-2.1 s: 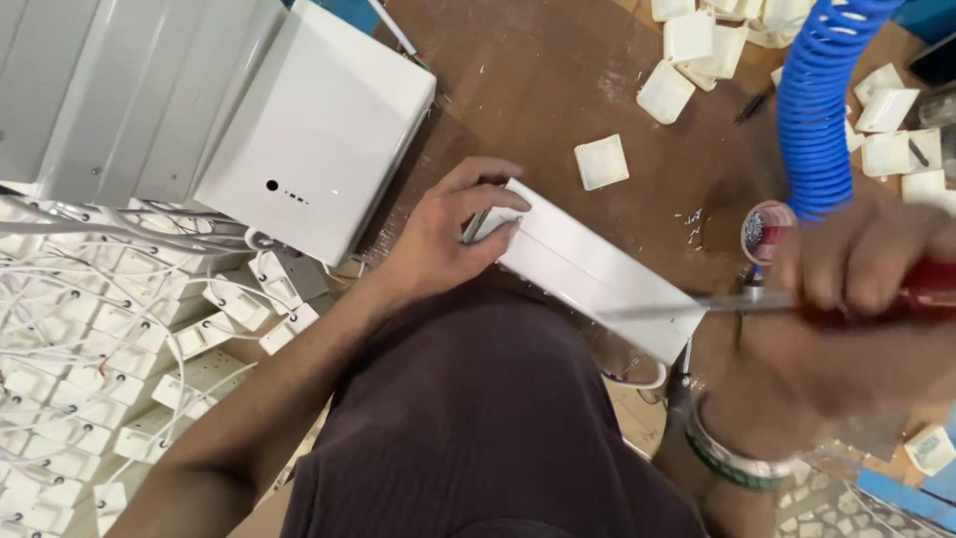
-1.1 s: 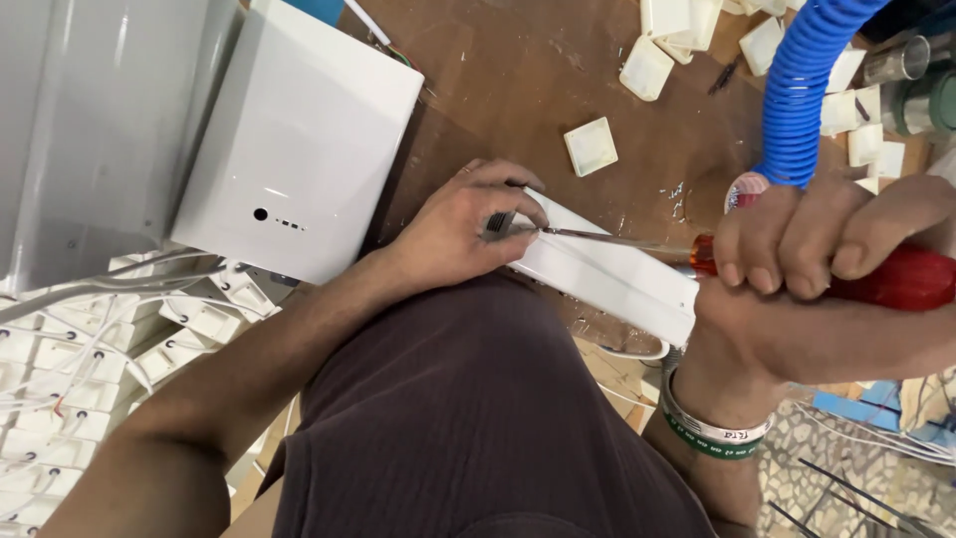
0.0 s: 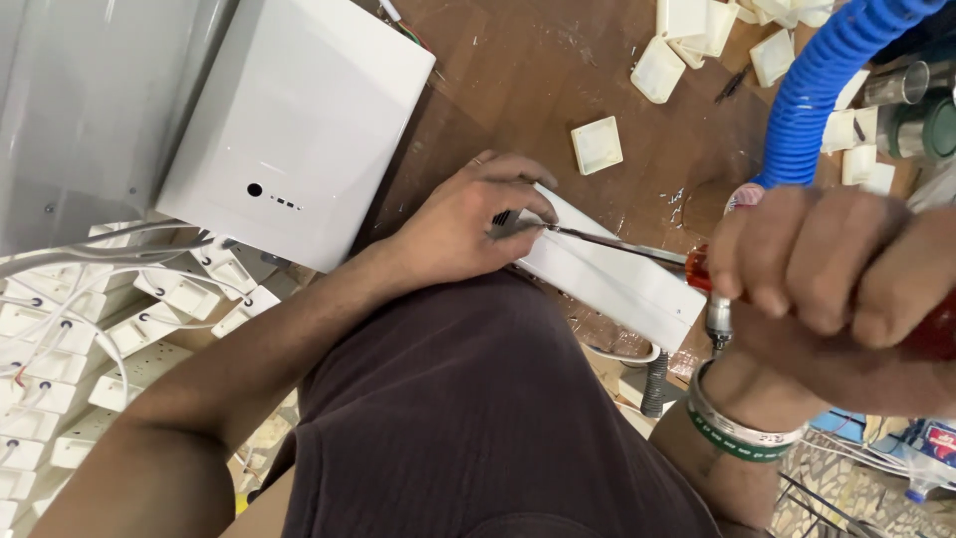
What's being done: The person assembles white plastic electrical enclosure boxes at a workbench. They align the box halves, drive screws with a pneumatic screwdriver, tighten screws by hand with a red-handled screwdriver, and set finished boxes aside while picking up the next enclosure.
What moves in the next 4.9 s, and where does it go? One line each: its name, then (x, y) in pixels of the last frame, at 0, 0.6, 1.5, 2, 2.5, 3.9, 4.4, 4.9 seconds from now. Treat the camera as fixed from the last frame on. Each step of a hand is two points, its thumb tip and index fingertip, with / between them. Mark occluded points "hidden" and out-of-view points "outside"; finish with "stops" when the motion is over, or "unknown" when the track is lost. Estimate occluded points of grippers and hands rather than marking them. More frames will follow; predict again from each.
red-handled screwdriver: (701, 267) (720, 231) (713, 247) (731, 240) (841, 279) (778, 222) (755, 277) (896, 317)
white plastic enclosure box: (605, 271) (613, 279) (613, 279) (613, 279) (661, 267) (645, 275) stops
small metal screw: (548, 226) (604, 228) hidden hidden hidden hidden hidden hidden
left hand: (533, 237)/(546, 219) (597, 238)/(610, 225) (581, 253)/(592, 231) (586, 243)/(595, 210) (590, 219)/(601, 191) (689, 256)/(720, 208) (711, 277)/(756, 259) (682, 246)/(693, 222)
right hand: outside/(872, 334) outside/(907, 203) (952, 220)/(845, 199) (891, 186)/(835, 195) outside (727, 199)/(733, 189) (712, 257)/(705, 240) (946, 290)/(888, 329)

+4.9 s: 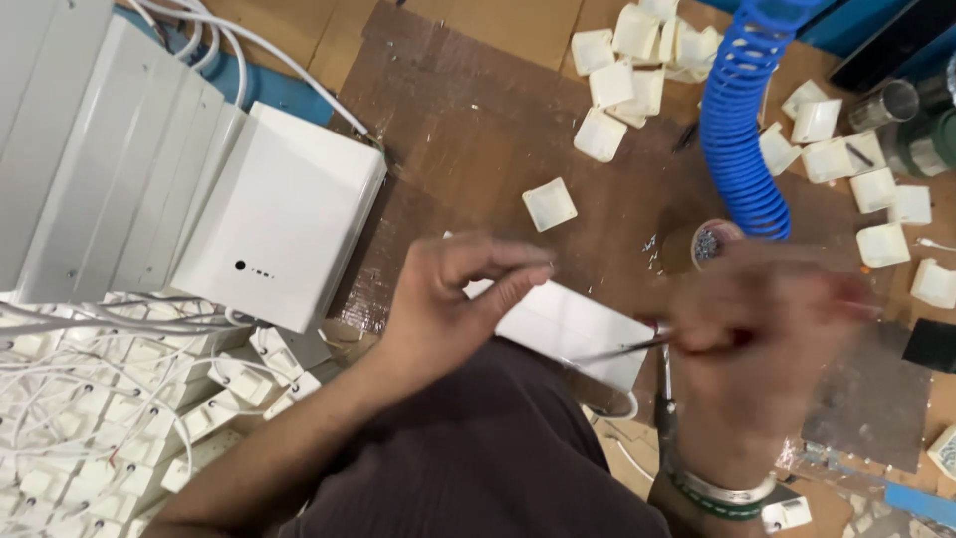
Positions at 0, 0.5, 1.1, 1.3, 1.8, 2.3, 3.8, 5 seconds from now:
red-handled screwdriver: (724, 326) (811, 333) (786, 335) (780, 346) (755, 334) (675, 355) (674, 324) (742, 327)
small metal screw: hidden (547, 282) (534, 278) (529, 278) (509, 282) (464, 301) (501, 297) (511, 298)
left hand: (539, 283)/(544, 261) (522, 287)/(537, 273) (515, 285)/(525, 272) (507, 283)/(518, 274) (488, 291)/(498, 276) (456, 308)/(463, 301) (508, 310)/(509, 255) (520, 316)/(520, 256)
right hand: (749, 293)/(729, 339) (880, 337)/(860, 362) outside/(896, 376) outside/(892, 361) outside/(901, 337) (707, 388)/(698, 327) (681, 323)/(679, 303) (754, 352)/(762, 318)

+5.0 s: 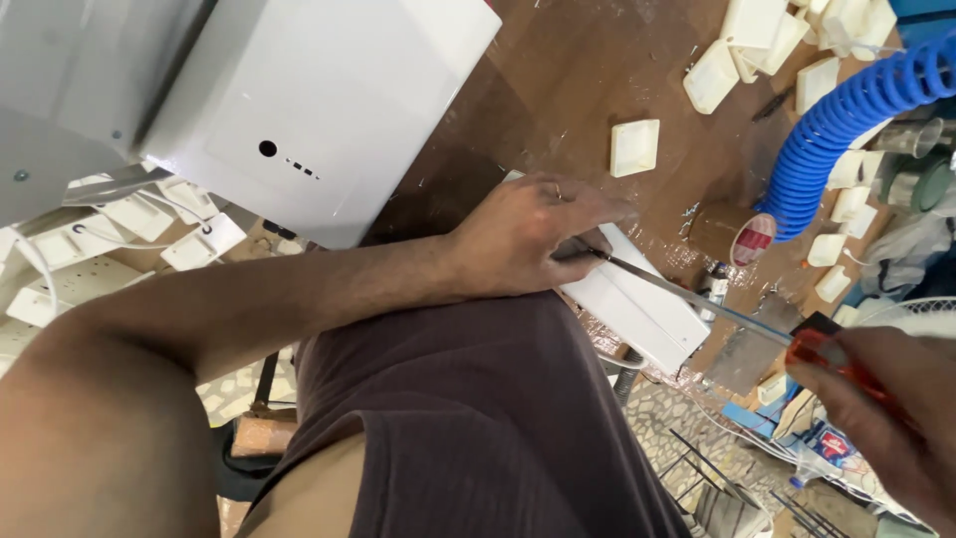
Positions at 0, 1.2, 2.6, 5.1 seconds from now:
red-handled screwdriver: (804, 348) (790, 301) (815, 290) (816, 303)
small metal screw: (592, 250) (587, 231) stops
left hand: (587, 270)/(633, 208) (588, 246)/(629, 181) (602, 241)/(628, 181) (601, 241)/(626, 189)
right hand: (812, 378)/(825, 346) (794, 333)/(787, 283) (820, 313)/(838, 303) (786, 339)/(780, 281)

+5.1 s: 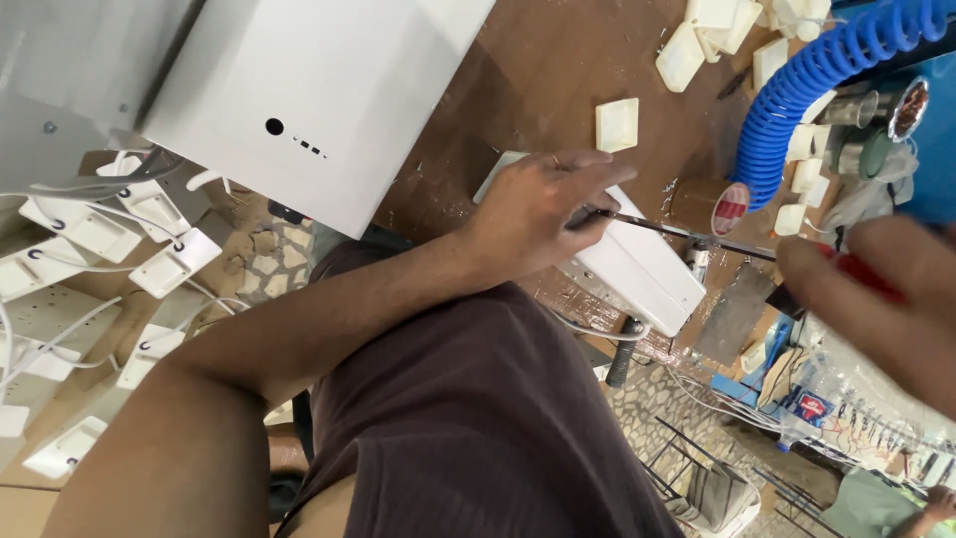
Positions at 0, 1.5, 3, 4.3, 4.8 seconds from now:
right hand: (795, 302)/(786, 246) (828, 279)/(838, 276) unknown

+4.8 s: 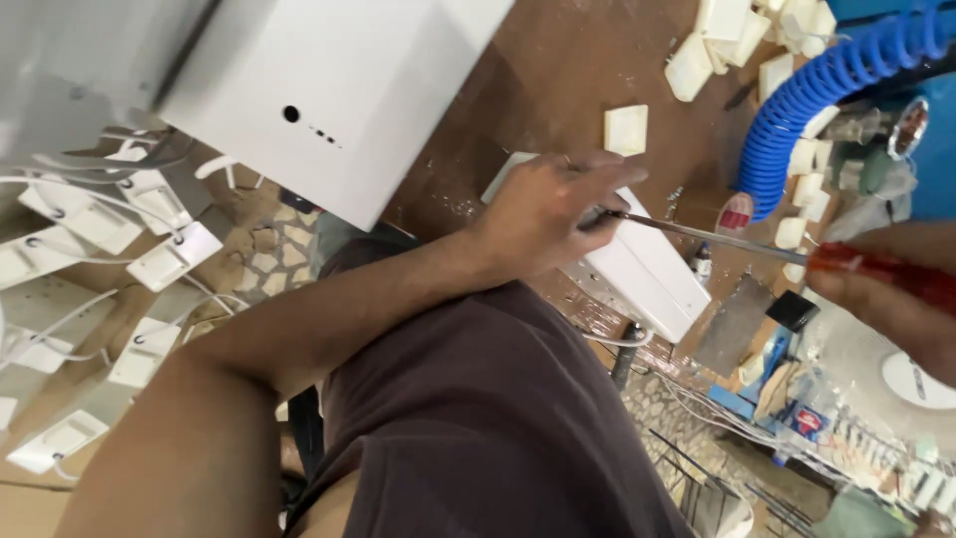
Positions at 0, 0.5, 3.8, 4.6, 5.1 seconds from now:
red-handled screwdriver: hidden (816, 266) (772, 295) hidden hidden
white plastic enclosure box: (618, 256) (615, 253) (598, 253) (604, 252) (598, 247)

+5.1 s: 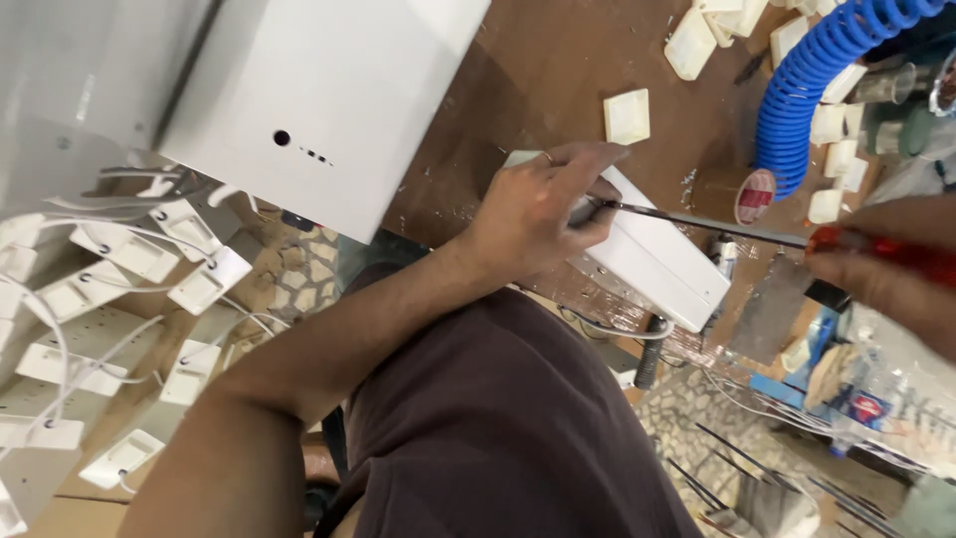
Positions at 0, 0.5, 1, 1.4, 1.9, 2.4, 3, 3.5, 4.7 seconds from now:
red-handled screwdriver: hidden (800, 209) (914, 237) outside outside hidden hidden outside outside
white plastic enclosure box: (629, 245) (660, 249) (660, 249) (762, 214) (953, 311) (953, 311) (953, 311) (953, 311) (711, 254)
left hand: (607, 213)/(624, 146) (696, 223)/(704, 124) outside outside outside outside outside outside outside

